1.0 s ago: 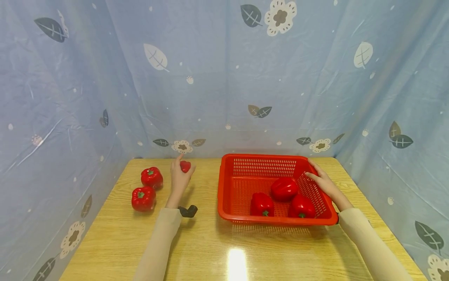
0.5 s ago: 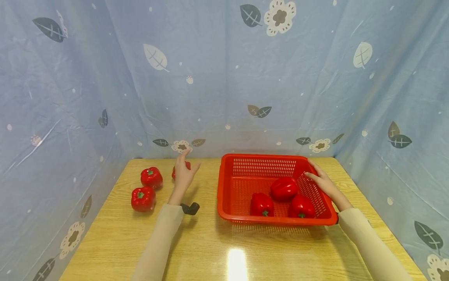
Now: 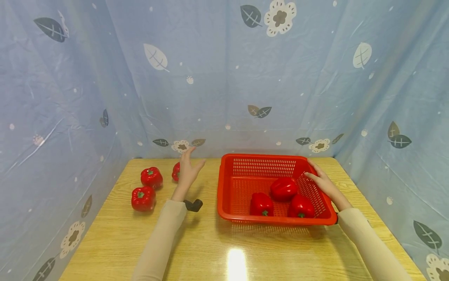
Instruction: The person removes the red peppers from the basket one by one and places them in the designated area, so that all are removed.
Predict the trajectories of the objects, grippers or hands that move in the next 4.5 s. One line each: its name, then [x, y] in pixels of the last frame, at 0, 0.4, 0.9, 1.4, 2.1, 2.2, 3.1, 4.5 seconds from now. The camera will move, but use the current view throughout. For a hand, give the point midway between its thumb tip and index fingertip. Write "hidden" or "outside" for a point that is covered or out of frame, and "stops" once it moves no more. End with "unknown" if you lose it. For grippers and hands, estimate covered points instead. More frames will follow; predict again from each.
left hand: [200, 154] [206, 151] [213, 147] [221, 144] [234, 144] [237, 144] [253, 153] [269, 180]

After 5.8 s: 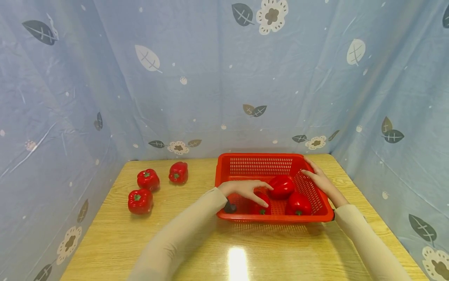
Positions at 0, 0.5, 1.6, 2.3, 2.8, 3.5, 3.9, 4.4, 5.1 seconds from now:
red bell pepper: [260, 204] [260, 203] [261, 201] [258, 191] [252, 182] [243, 179] [236, 175] [227, 172] [220, 170]
left hand: [272, 199] [268, 203] [269, 199] [264, 188] [257, 179] [246, 175] [238, 171] [229, 168] [220, 166]

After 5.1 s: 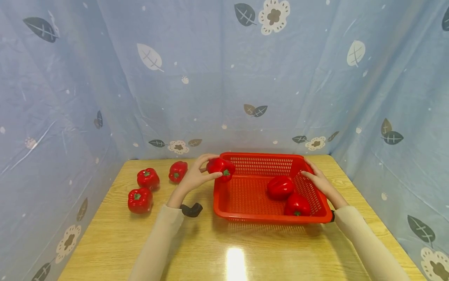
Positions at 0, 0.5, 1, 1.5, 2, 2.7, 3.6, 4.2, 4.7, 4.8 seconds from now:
red bell pepper: [220, 169] [216, 170] [210, 172] [207, 174] [204, 176] [200, 180] [195, 186] [190, 189] stops
left hand: [220, 166] [216, 167] [210, 168] [205, 170] [201, 172] [197, 176] [193, 183] [188, 186] stops

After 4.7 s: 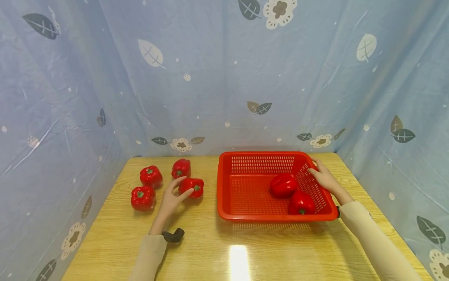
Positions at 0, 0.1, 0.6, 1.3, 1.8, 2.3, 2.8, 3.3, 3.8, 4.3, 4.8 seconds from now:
red bell pepper: [192, 187] [191, 188] [185, 187] [179, 187] stops
left hand: [189, 184] [189, 184] [183, 184] [179, 182] [179, 182] [179, 181] [178, 175] [184, 169] [192, 163] [206, 160] [216, 156]

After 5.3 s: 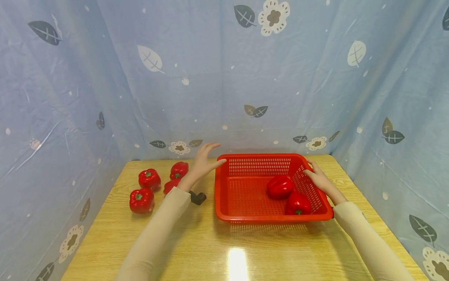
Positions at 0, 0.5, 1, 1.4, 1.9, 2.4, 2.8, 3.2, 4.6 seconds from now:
left hand: [224, 152] [236, 151] [250, 152] [259, 156] [271, 163] [277, 168] [279, 174] [285, 179] [286, 182]

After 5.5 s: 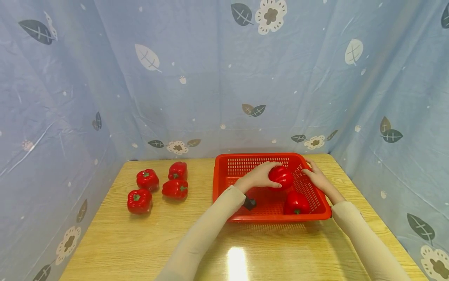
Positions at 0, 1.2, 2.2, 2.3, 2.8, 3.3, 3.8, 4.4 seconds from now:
red bell pepper: [281, 178] [274, 171] [264, 169] [262, 169] [255, 167] [247, 166] [237, 165] [220, 163]
left hand: [284, 175] [277, 170] [267, 167] unknown

